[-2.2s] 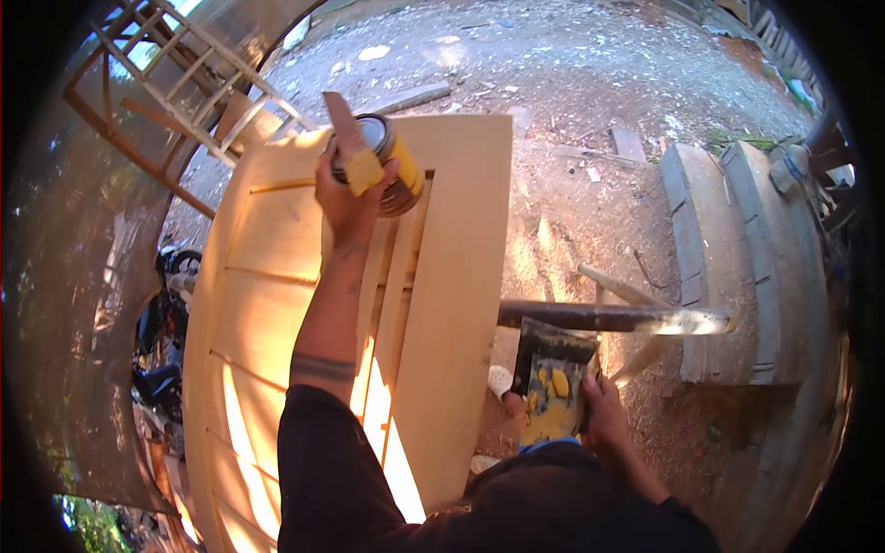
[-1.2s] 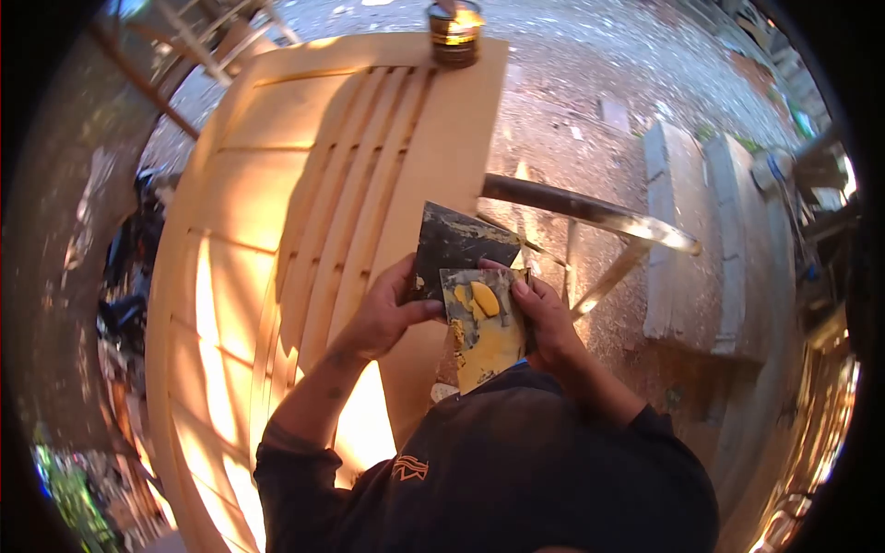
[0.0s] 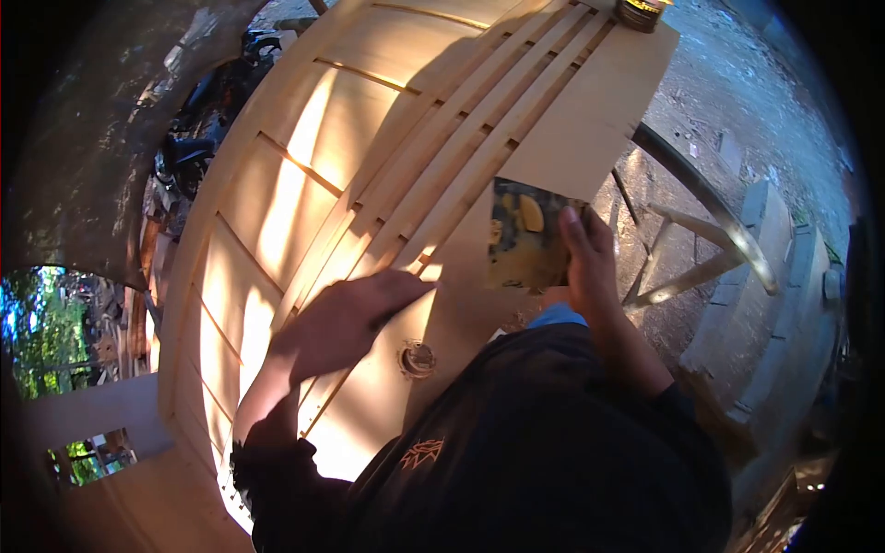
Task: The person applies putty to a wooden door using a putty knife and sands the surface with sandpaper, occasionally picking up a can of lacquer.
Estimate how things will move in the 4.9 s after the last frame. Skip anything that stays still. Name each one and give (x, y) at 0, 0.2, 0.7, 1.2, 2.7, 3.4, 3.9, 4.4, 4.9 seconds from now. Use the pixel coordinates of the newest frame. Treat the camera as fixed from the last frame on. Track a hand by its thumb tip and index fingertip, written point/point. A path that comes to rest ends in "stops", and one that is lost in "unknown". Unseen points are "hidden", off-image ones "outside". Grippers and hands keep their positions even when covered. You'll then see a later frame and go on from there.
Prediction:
dark metal scraper blade: (398, 294) (320, 220) (351, 151) (358, 140) (316, 209) (330, 184) (364, 227) (424, 285) (433, 307)
metal plate smeared with yellow putty: (532, 235) (536, 216) (521, 193) (523, 200) (525, 198) (522, 196) (466, 216) (489, 242) (482, 248)
left hand: (397, 314)/(433, 287) (314, 231)/(342, 205) (345, 165)/(373, 150) (346, 147)/(374, 137) (308, 227)/(334, 214) (332, 194)/(354, 184) (360, 241)/(387, 213) (419, 299)/(461, 271) (417, 328)/(454, 274)
right hand: (568, 210)/(552, 202) (571, 195)/(554, 187) (551, 177)/(546, 171) (550, 186)/(548, 179) (557, 175)/(548, 170) (548, 178)/(542, 175) (504, 185)/(488, 193) (528, 227)/(511, 225) (518, 236)/(504, 235)

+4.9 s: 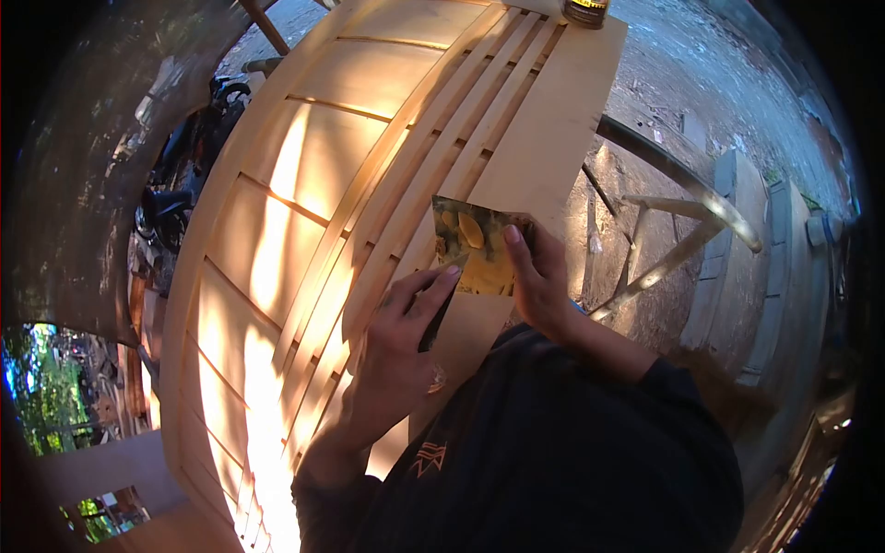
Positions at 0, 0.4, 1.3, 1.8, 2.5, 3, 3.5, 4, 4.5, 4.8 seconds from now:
dark metal scraper blade: (438, 307) (454, 306) (396, 273) (391, 231) (303, 217) (301, 210) (283, 249) (290, 258) (290, 231) (338, 180)
metal plate smeared with yellow putty: (476, 246) (476, 244) (437, 219) (449, 198) (496, 217) (505, 216) (510, 217) (502, 214) (507, 215) (497, 212)
left hand: (426, 331)/(455, 271) (435, 325)/(464, 272) (408, 300)/(414, 269) (393, 261)/(422, 231) (302, 229)/(329, 213) (296, 222)/(323, 207) (279, 270)/(305, 251) (291, 280)/(313, 264) (287, 250)/(315, 230) (332, 196)/(353, 175)
right hand: (509, 228)/(495, 231) (508, 232)/(496, 229) (471, 186)/(453, 199) (479, 176)/(465, 184) (524, 197)/(517, 186) (530, 198)/(525, 185) (538, 199)/(531, 190) (530, 194)/(526, 184) (531, 201)/(528, 190) (526, 194)/(519, 183)

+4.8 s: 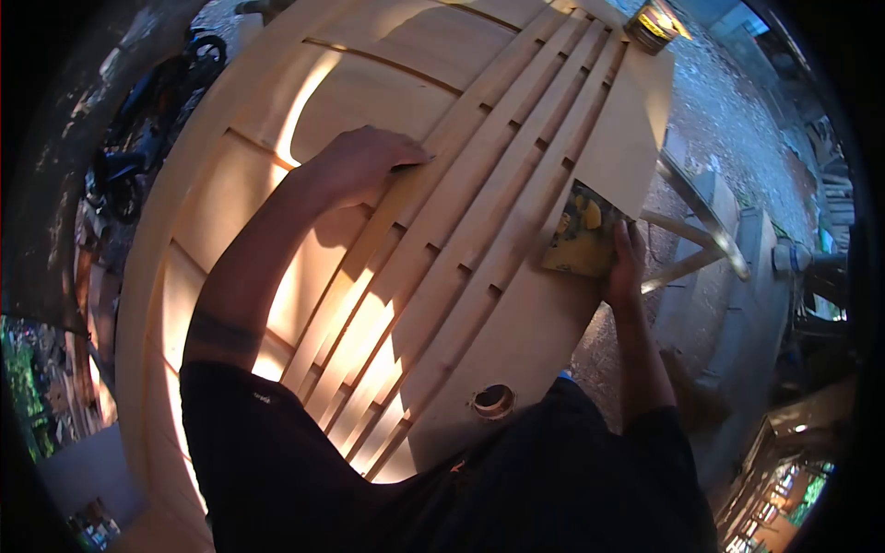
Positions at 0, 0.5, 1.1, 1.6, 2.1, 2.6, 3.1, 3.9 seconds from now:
dark metal scraper blade: (400, 156) (301, 297) (386, 186) (311, 310) (266, 389) (271, 375) (250, 427) (405, 467)
metal plate smeared with yellow putty: (584, 231) (583, 230) (579, 224) (582, 225) (589, 223) (591, 227) (562, 320) (432, 414)
left hand: (388, 177)/(422, 154) (313, 316)/(335, 304) (381, 200)/(405, 181) (309, 324)/(337, 314) (261, 405)/(292, 394) (275, 385)/(300, 372) (277, 419)/(300, 403) (394, 466)/(422, 445)
right hand: (623, 222)/(609, 206) (618, 219)/(605, 204) (619, 216)/(606, 202) (622, 217)/(608, 201) (614, 223)/(614, 202) (614, 230)/(615, 200) (600, 317)/(584, 296) (470, 422)/(460, 402)

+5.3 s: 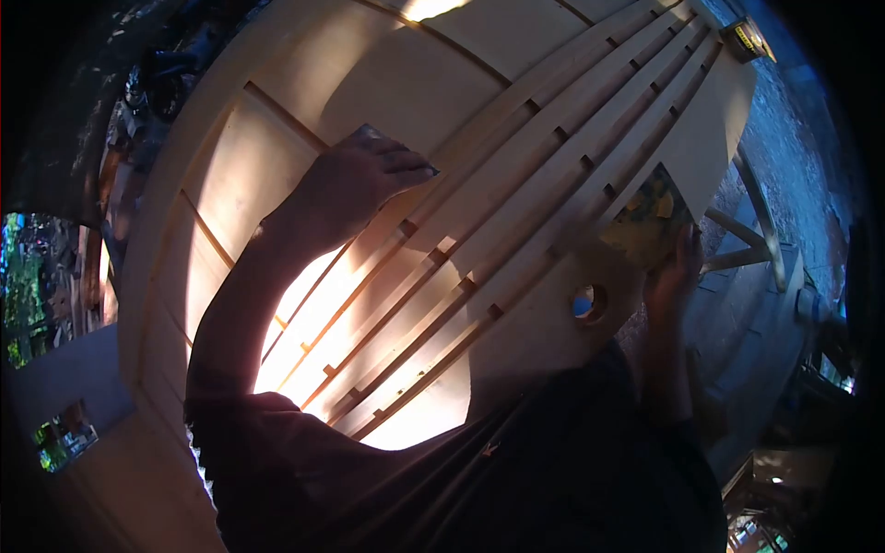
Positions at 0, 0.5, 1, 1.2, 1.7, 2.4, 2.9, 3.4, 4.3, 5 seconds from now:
dark metal scraper blade: (387, 160) (418, 127) (326, 235) (329, 224) (309, 241) (364, 166) (288, 285) (278, 288) (296, 267) (270, 327)
left hand: (381, 180)/(424, 170) (400, 142)/(451, 134) (325, 271)/(353, 258) (332, 248)/(364, 237) (301, 267)/(348, 250) (376, 186)/(408, 176) (290, 307)/(319, 290) (291, 312)/(310, 299) (308, 296)/(328, 290) (263, 343)/(289, 333)
right hand: (690, 227)/(678, 210) (690, 226)/(680, 212) (691, 222)/(684, 208) (694, 223)/(684, 207) (692, 222)/(687, 206) (694, 220)/(683, 202) (687, 225)/(692, 207) (692, 228)/(688, 210) (666, 232)/(687, 210) (691, 220)/(679, 201)

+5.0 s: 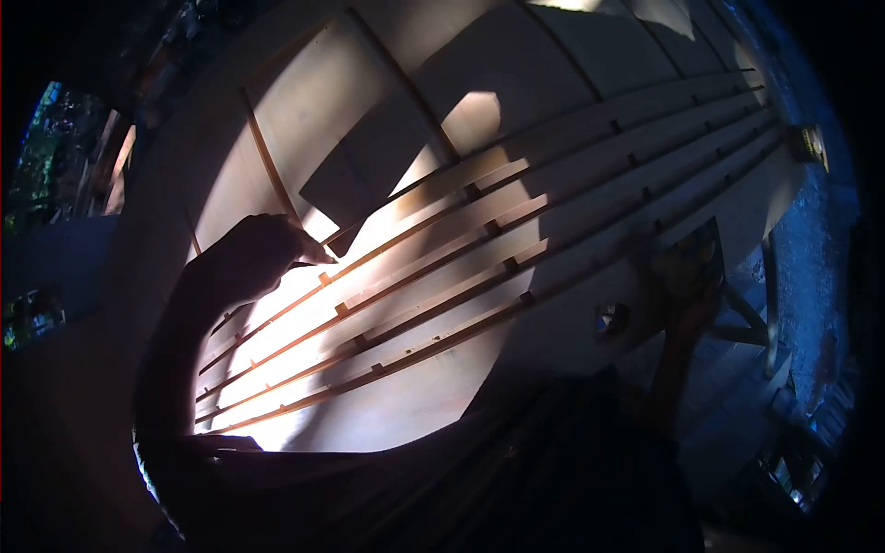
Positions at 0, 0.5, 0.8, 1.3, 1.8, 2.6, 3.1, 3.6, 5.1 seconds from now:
dark metal scraper blade: (303, 245) (596, 316) (683, 378) (694, 364) (771, 263) (789, 190) (790, 174) (800, 188) (760, 83)
metal plate smeared with yellow putty: (690, 263) (688, 293) (710, 337) (732, 363) (752, 285) (799, 207) (802, 198) (798, 200) (788, 169)
left hand: (289, 258)/(320, 256) (577, 349)/(613, 288) (643, 393)/(689, 409) (670, 385)/(695, 379) (760, 288)/(769, 285) (781, 202)/(795, 202) (782, 172)/(797, 175) (797, 175)/(801, 194) (756, 86)/(766, 99)
right hand: (718, 277)/(711, 258) (727, 313)/(714, 280) (741, 350)/(731, 323) (747, 380)/(743, 361) (769, 284)/(757, 276) (807, 214)/(801, 203) (813, 207)/(807, 195) (809, 211)/(801, 201) (800, 181)/(793, 173)

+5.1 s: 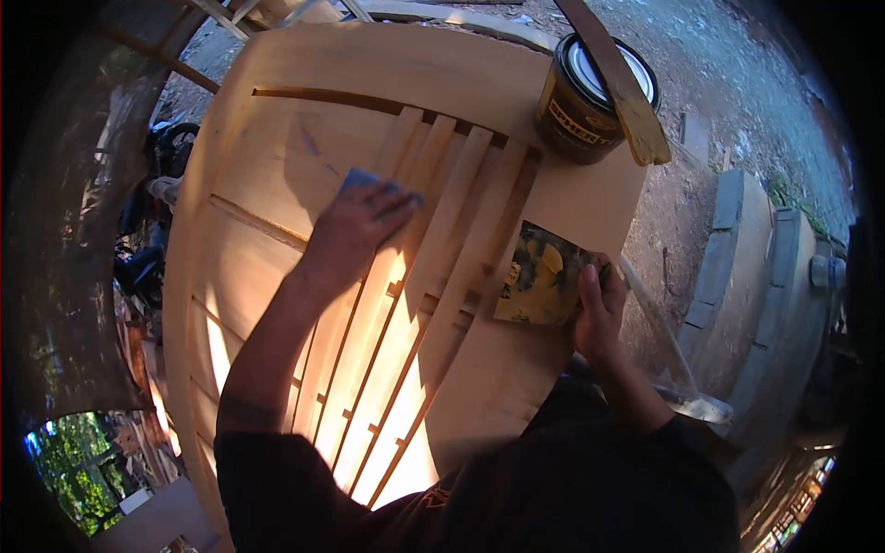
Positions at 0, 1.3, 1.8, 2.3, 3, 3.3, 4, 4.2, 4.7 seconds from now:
dark metal scraper blade: (378, 198) (421, 114) (427, 127) (343, 279) (386, 189) (346, 276) (486, 378) (459, 420) (452, 451)
metal plate smeared with yellow putty: (543, 278) (546, 276) (545, 275) (546, 274) (546, 271) (551, 267) (547, 328) (536, 349) (521, 432)
left hand: (374, 225)/(413, 201) (406, 116)/(444, 105) (409, 134)/(440, 125) (320, 296)/(371, 279) (370, 202)/(405, 176) (333, 299)/(370, 285) (456, 392)/(504, 365) (446, 427)/(478, 390) (444, 465)/(447, 420)
right hand: (587, 271)/(576, 246) (590, 271)/(576, 253) (589, 271)/(577, 250) (592, 264)/(580, 242) (592, 265)/(581, 241) (594, 260)/(581, 244) (594, 323)/(568, 315) (580, 355)/(561, 333) (553, 440)/(546, 419)

